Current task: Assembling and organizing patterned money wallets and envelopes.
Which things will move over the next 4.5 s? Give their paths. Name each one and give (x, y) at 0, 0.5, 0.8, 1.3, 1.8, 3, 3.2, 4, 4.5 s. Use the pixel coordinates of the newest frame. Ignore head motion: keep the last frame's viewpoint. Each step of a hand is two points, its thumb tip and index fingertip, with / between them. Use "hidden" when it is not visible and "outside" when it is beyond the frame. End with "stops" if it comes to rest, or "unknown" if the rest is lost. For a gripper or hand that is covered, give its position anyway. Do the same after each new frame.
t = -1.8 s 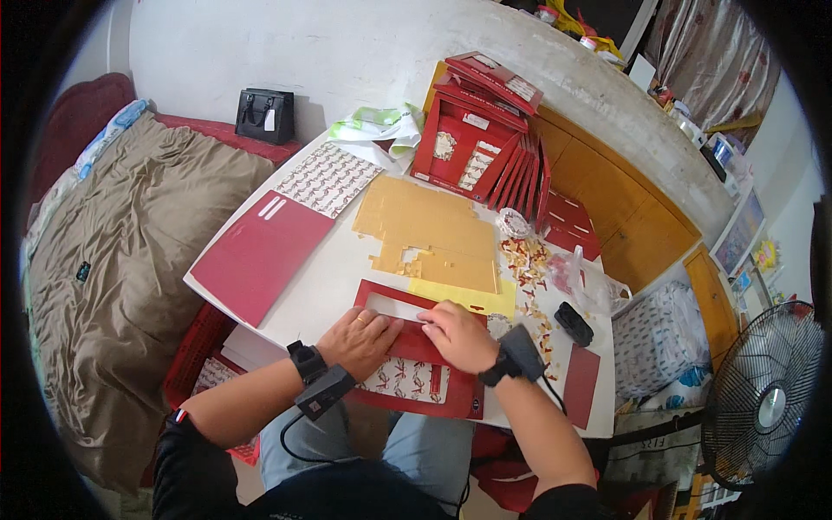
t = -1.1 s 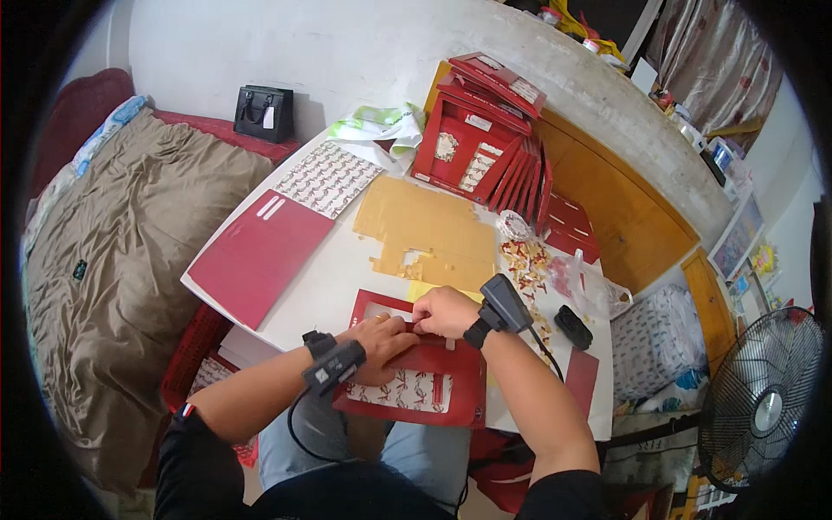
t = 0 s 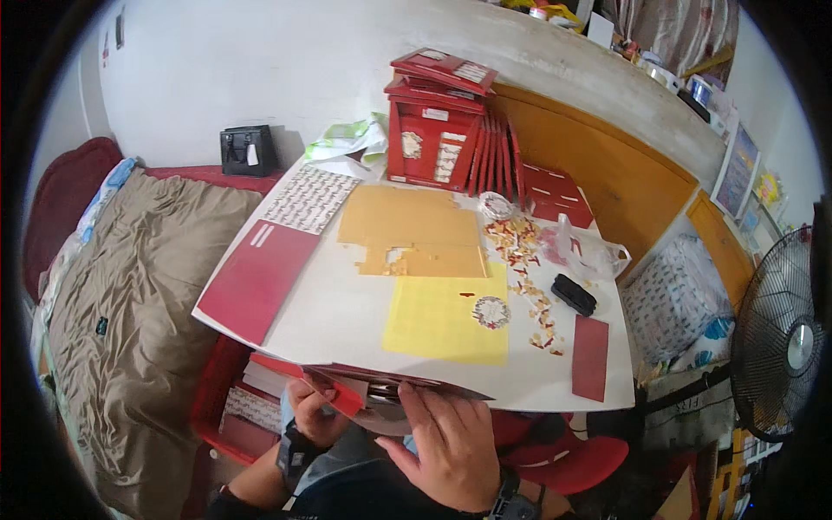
red money wallet box with windows: (387, 391) (384, 392) (358, 407) (363, 406) (367, 400) (385, 386) (378, 386) (401, 384) (399, 415)
left hand: (348, 402)/(328, 388) (356, 405)/(331, 389) (347, 422)/(326, 390) (327, 424)/(352, 394) (342, 465)/(372, 415) (385, 449)/(398, 404) (387, 450)/(394, 417) (370, 410)/(385, 383) (385, 408)/(419, 394)
right hand: (389, 444)/(407, 391) (400, 440)/(398, 414) (392, 449)/(379, 431) (388, 459)/(378, 441) (401, 461)/(400, 439) (423, 424)/(411, 405) (420, 440)/(417, 427) (444, 426)/(436, 408) (424, 458)/(407, 435)

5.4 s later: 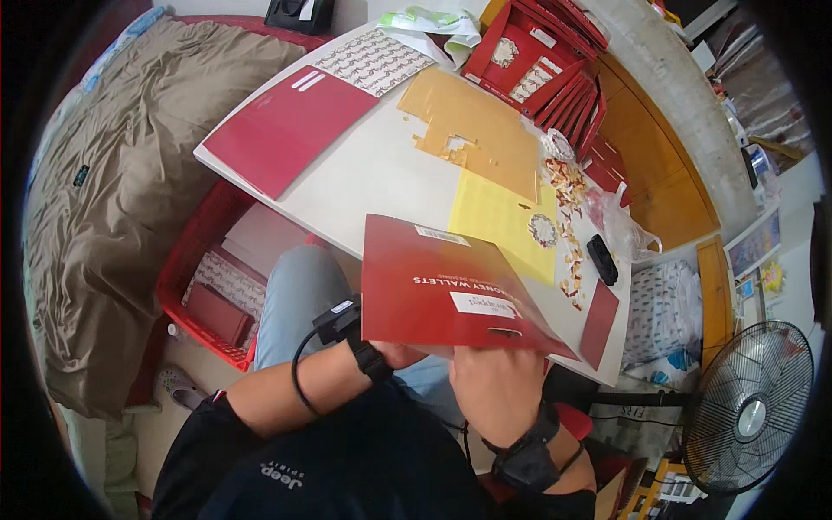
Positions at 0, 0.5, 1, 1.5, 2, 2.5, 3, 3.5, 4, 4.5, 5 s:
red money wallet box with windows: (442, 286) (449, 286) (452, 280) (453, 280) (457, 260) (514, 185) (451, 280) (435, 283) (436, 258) (431, 268) (438, 256)
left hand: (418, 278)/(457, 267) (410, 267)/(460, 263) (413, 292)/(450, 278) (457, 343)/(462, 299) (448, 315)/(459, 288) (437, 277)/(440, 217) (429, 314)/(459, 283) (412, 310)/(436, 277) (426, 272)/(448, 249) (409, 286)/(433, 262) (382, 307)/(400, 260)
right hand: (459, 351)/(462, 314) (464, 341)/(463, 312) (466, 332)/(464, 308) (465, 348)/(461, 315) (480, 345)/(481, 326) (562, 246)/(564, 235) (517, 294)/(506, 290) (489, 288)/(488, 288) (483, 261)/(481, 252) (480, 278)/(476, 263) (491, 287)/(492, 274)

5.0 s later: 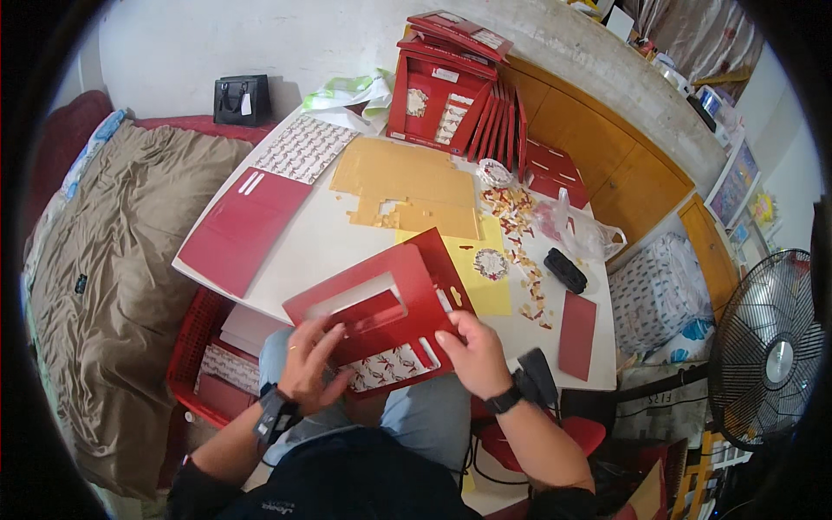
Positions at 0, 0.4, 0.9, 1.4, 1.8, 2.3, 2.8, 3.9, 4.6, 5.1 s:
red money wallet box with windows: (382, 318) (388, 349) (390, 384) (369, 444) (345, 472) (348, 461) (401, 338) (403, 288) stops
left hand: (347, 372)/(346, 330) (316, 392)/(278, 342) (333, 423)/(331, 395) (298, 457)/(297, 440) (288, 471)/(292, 461) (295, 470)/(298, 458) (334, 348)/(342, 313) (388, 339)/(387, 288) (371, 303)/(391, 270) (372, 308)/(389, 276)
right hand: (439, 334)/(439, 322) (457, 385)/(460, 372) (471, 420)/(473, 404) (417, 519)/(407, 496) outside/(395, 487) (400, 507)/(393, 479) (455, 350)/(451, 333) (435, 316)/(449, 278) (417, 298)/(403, 259) (409, 305)/(401, 264)

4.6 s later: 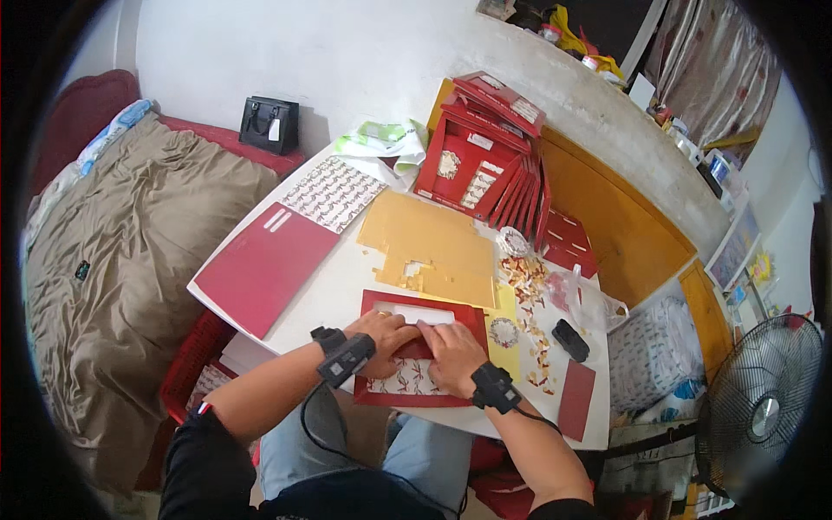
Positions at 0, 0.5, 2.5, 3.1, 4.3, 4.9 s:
red card sheet with two white labels: (266, 266) (266, 266) (261, 260) (393, 370) (430, 494) (437, 476)
left hand: (391, 360)/(413, 331) (390, 364)/(410, 335) (259, 318)/(256, 311) (377, 484)/(380, 445) (382, 503)/(383, 490) (399, 479)/(401, 467)
right hand: (435, 359)/(426, 322) (426, 364)/(422, 326) (431, 403)/(433, 386) (434, 402)/(425, 388) (453, 496)/(452, 485) (471, 460)/(509, 429)

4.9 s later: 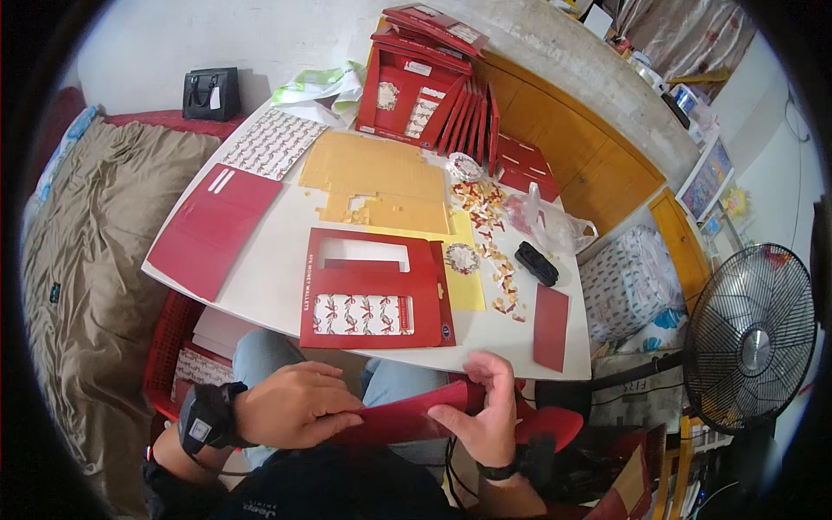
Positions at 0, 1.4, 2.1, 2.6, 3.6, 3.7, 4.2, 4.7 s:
red card sheet with two white labels: (397, 419) (363, 425) (357, 437) (384, 396) (351, 367) (346, 366) (370, 419) (376, 369)
left hand: (358, 427)/(360, 413) (313, 396)/(344, 376) (329, 462)/(366, 416) (330, 399)/(352, 373) (342, 384)/(332, 338) (336, 388)/(329, 342) (339, 469)/(368, 387) (371, 434)/(356, 353)
right hand: (436, 398)/(473, 360) (413, 483)/(390, 472) (395, 452)/(399, 434) (416, 432)/(405, 408) (392, 397)/(377, 388) (390, 394)/(376, 383) (431, 405)/(399, 400) (371, 401)/(387, 334)

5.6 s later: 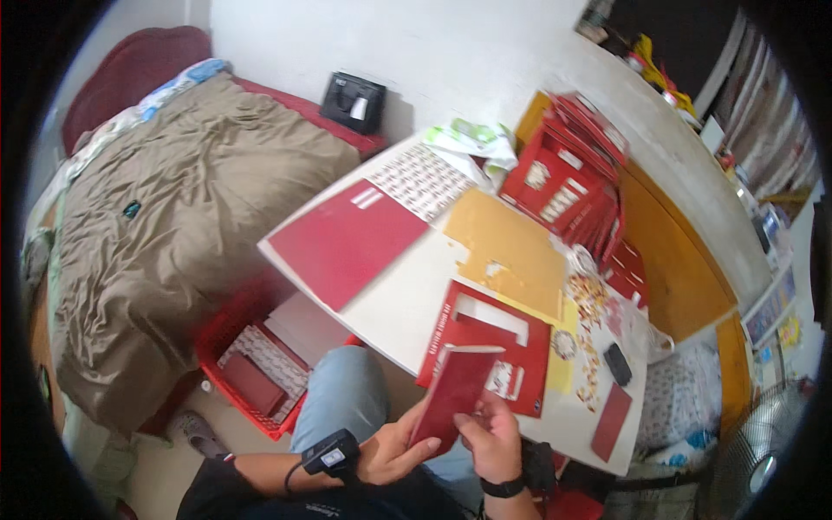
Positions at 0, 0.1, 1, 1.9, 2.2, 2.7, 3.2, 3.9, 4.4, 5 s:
red card sheet with two white labels: (454, 396) (450, 394) (268, 324) (267, 323) (265, 322) (251, 312) (254, 311) (254, 310) (257, 310) (248, 300)
left hand: (435, 448)/(439, 402) (424, 435)/(412, 376) (285, 364)/(287, 344) (280, 363)/(284, 344) (277, 361)/(280, 342) (264, 352)/(268, 332) (266, 349)/(270, 329) (266, 348)/(271, 329) (267, 346)/(271, 326) (258, 334)/(261, 315)
right hand: (455, 414)/(468, 384) (457, 411)/(458, 390) (339, 312)/(350, 275) (335, 300)/(349, 275) (347, 310)/(351, 285) (363, 307)/(358, 300) (360, 306)/(362, 303) (358, 306)/(359, 303) (351, 305)/(353, 301) (336, 303)/(351, 267)

